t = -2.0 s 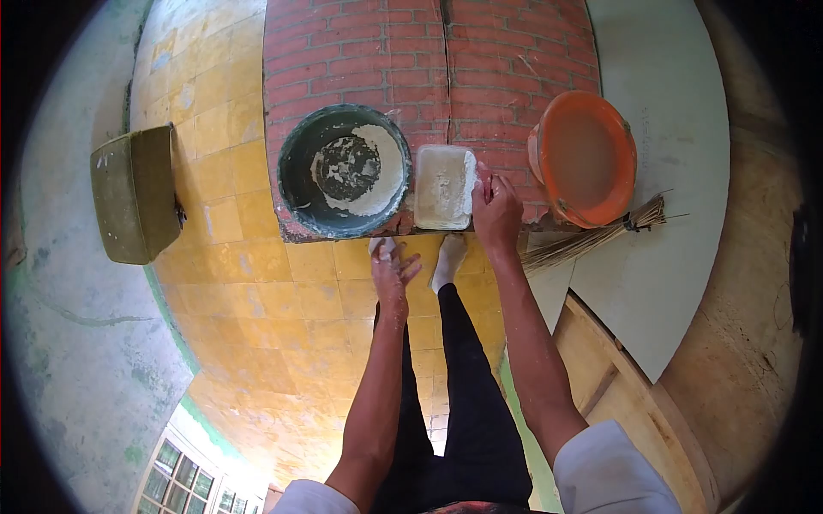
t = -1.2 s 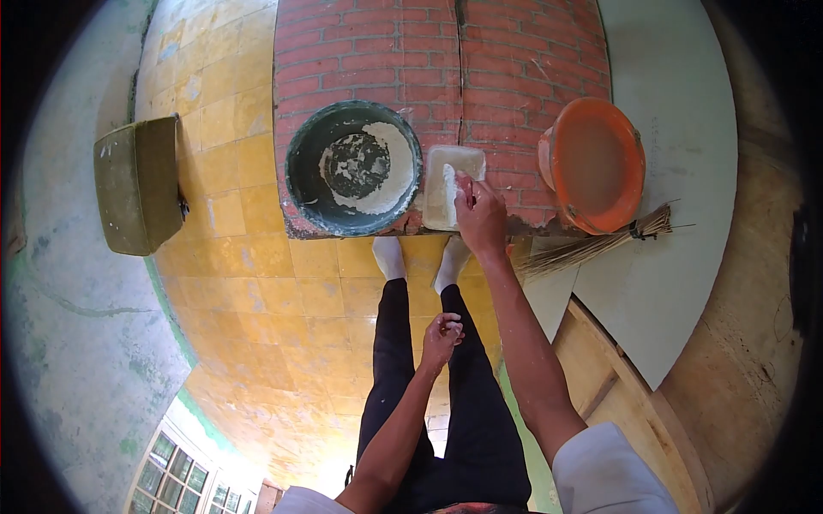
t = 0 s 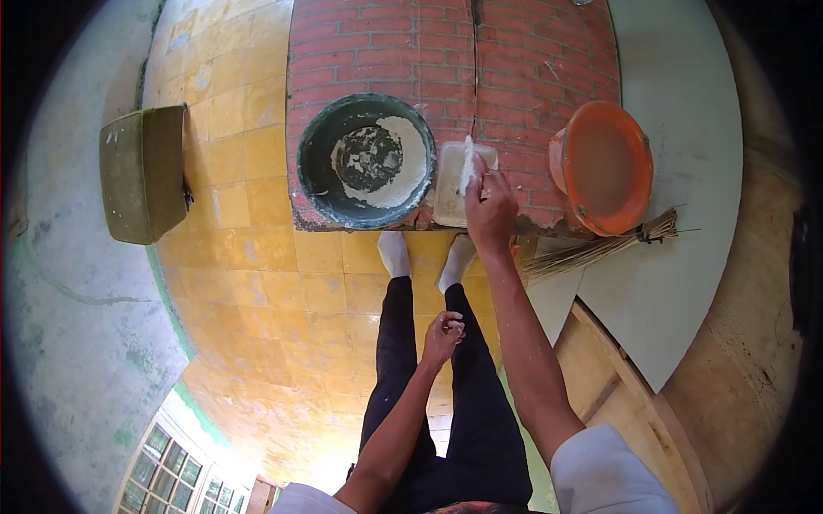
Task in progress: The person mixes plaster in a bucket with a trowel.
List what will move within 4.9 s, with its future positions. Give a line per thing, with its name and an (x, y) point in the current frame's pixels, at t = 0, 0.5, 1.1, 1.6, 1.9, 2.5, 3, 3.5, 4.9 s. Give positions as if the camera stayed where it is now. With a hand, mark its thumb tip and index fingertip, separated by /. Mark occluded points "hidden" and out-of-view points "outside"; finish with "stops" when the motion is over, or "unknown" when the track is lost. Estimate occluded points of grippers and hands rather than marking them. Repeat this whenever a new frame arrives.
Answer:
red plaster-coated scraper: (468, 170) (471, 172) (464, 180) (472, 183) (463, 182) (482, 200) (466, 196) (471, 190) (478, 161)
left hand: (462, 323)/(459, 316) (461, 323)/(459, 316) (461, 321)/(460, 314) (458, 319)/(457, 312) (456, 321)/(455, 313) (452, 339)/(454, 330) stops
right hand: (476, 178)/(478, 155) (477, 191)/(481, 166) (471, 201)/(473, 176) (478, 204)/(480, 181) (471, 201)/(471, 176) (493, 217)/(493, 192) (479, 216)/(477, 189) (480, 207)/(478, 181) (485, 181)/(484, 155)

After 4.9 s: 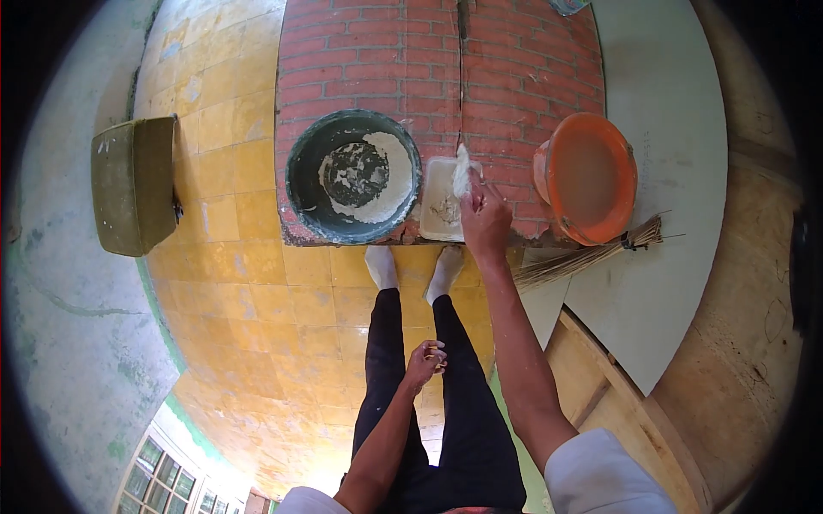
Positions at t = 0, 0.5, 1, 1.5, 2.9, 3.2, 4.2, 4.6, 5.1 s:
red plaster-coated scraper: (463, 176) (452, 170) (451, 182) (454, 183) (468, 195) (460, 197) (469, 202) (476, 204) (475, 200)
right hand: (470, 196)/(468, 170) (456, 192)/(458, 166) (452, 200)/(454, 174) (463, 201)/(466, 174) (473, 216)/(470, 187) (465, 218)/(467, 191) (469, 226)/(474, 201) (480, 225)/(480, 207) (479, 218)/(484, 191)

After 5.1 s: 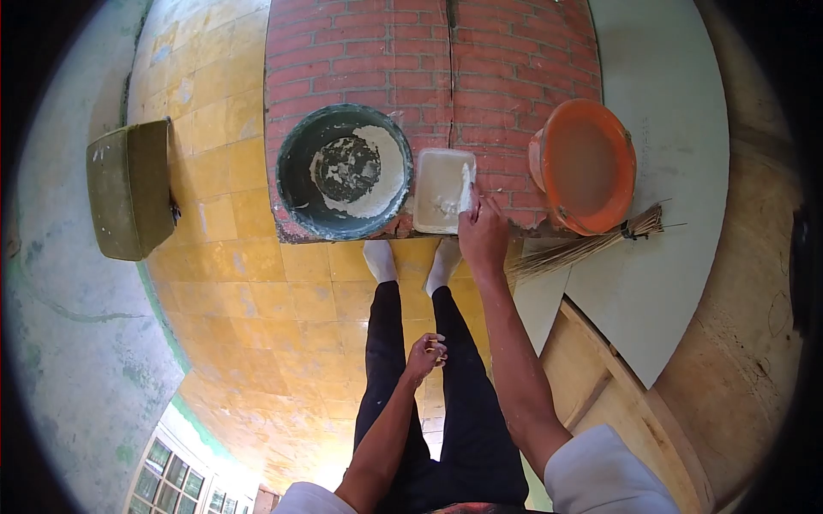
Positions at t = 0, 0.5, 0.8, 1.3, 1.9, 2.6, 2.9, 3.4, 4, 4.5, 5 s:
red plaster-coated scraper: (468, 191) (468, 169) (448, 153) (458, 158) (443, 167) (437, 189) (465, 177) (467, 181) (459, 200) (451, 199) (486, 202)
left hand: (443, 347)/(443, 338) (443, 347)/(443, 338) (443, 348)/(443, 339) (443, 347)/(442, 339) (443, 347)/(443, 338) (443, 346)/(443, 338) (442, 346)/(442, 337) (443, 347)/(443, 339) (442, 348)/(442, 339) (433, 338)/(433, 329) (326, 230)/(313, 227)
right hand: (473, 209)/(477, 182) (474, 189)/(478, 161) (454, 175)/(457, 150) (458, 181)/(461, 149) (453, 190)/(453, 162) (447, 213)/(443, 185) (467, 203)/(467, 173) (472, 201)/(475, 171) (462, 221)/(462, 192) (458, 219)/(460, 192) (489, 219)/(495, 196)

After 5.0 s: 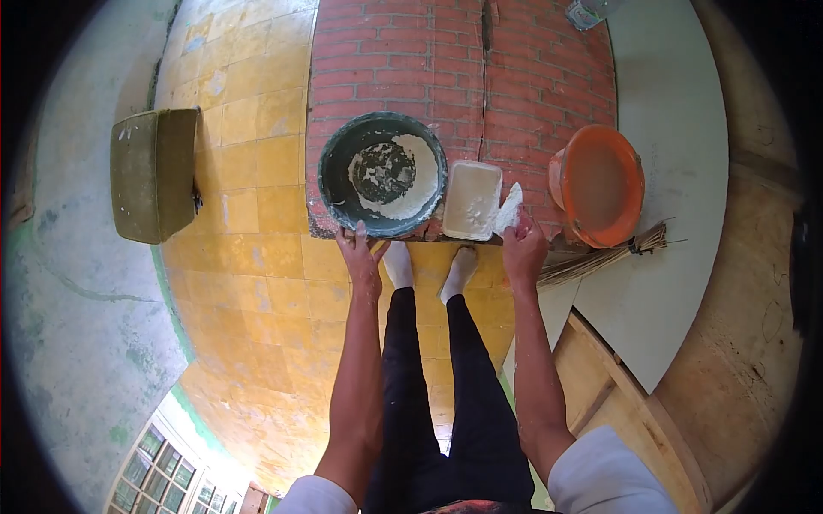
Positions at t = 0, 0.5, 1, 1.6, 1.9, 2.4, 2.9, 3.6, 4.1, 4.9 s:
red plaster-coated scraper: (511, 212) (507, 212) (519, 211) (519, 206) (524, 212) (533, 225) (525, 220) (495, 193) (438, 150) (406, 183)
dark green plastic basin: (382, 175) (382, 175) (382, 175) (382, 175) (382, 175) (382, 175) (382, 175) (382, 174) (398, 164) (394, 158)
white rectangular plastic tray: (472, 200) (472, 200) (472, 200) (487, 201) (490, 201) (493, 203) (483, 205) stops
left hand: (363, 226)/(348, 224) (375, 222)/(361, 215) (444, 236)/(437, 239) (457, 218)/(456, 217) (456, 216)/(455, 217) (461, 218)/(459, 217) (447, 234)/(439, 232) (374, 225)/(351, 212) (380, 220)/(351, 198) (383, 214)/(351, 194)
right hand: (513, 227)/(519, 208) (512, 220)/(518, 219) (524, 215)/(526, 214) (522, 205)/(524, 199) (527, 209)/(533, 197) (539, 223)/(541, 219) (533, 228)/(535, 230) (503, 208)/(505, 203) (457, 171)/(453, 149) (420, 189)/(414, 179)

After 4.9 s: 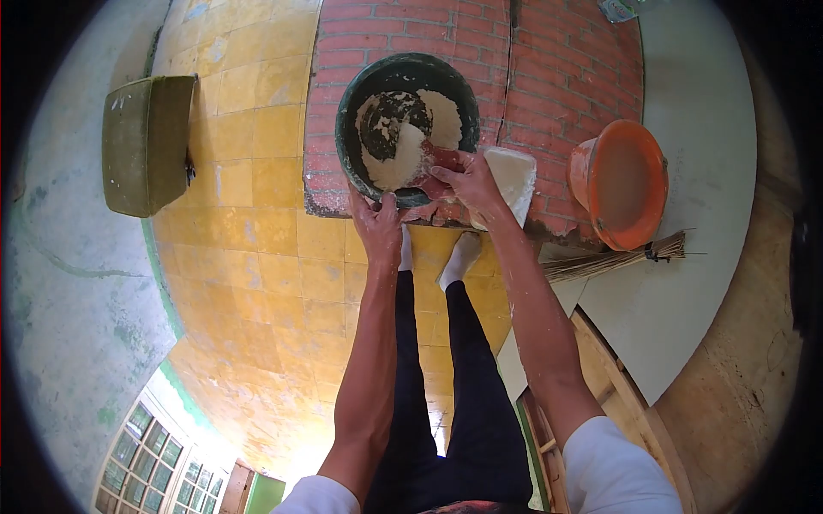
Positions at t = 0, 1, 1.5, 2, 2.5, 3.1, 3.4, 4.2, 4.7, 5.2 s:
red plaster-coated scraper: (418, 159) (393, 153) stops
left hand: (391, 192)/(355, 168) (381, 201)/(369, 188) (380, 201)/(368, 188) (374, 205)/(370, 200) (402, 225)/(396, 219) (416, 227)/(406, 220) (411, 208)/(409, 206) (406, 221)/(409, 207) (434, 249)/(425, 225) (452, 320)/(447, 305)
right hand: (433, 168)/(428, 156) (430, 142)/(428, 134) (427, 178)/(425, 174) (432, 180)/(437, 176) (509, 167)/(509, 167) (511, 163)/(521, 158) (436, 149)/(440, 143) (408, 181)/(405, 184) (504, 175)/(508, 172) (517, 168)/(530, 160)

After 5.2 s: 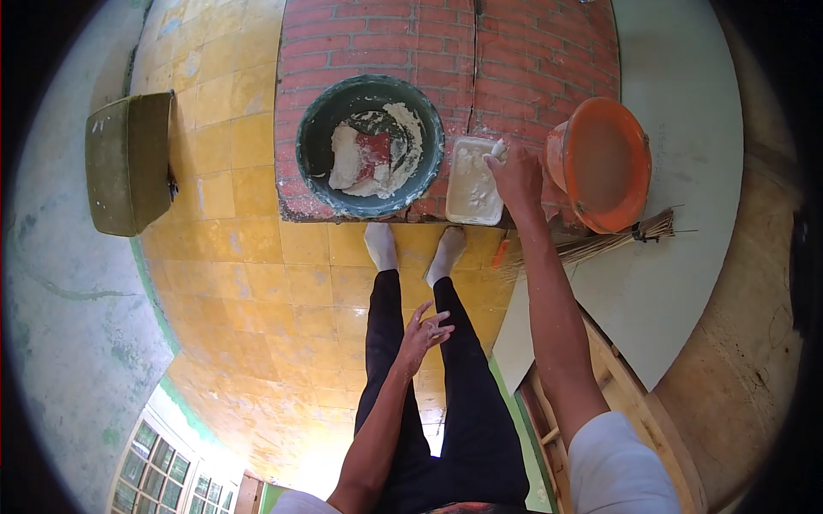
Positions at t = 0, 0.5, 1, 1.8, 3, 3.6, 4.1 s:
right hand: (488, 156)/(502, 147) (457, 160)/(469, 153) (369, 177)/(376, 168) (383, 192)/(383, 191) (485, 152)/(484, 147) (485, 161)/(493, 157) (468, 156)/(472, 154)

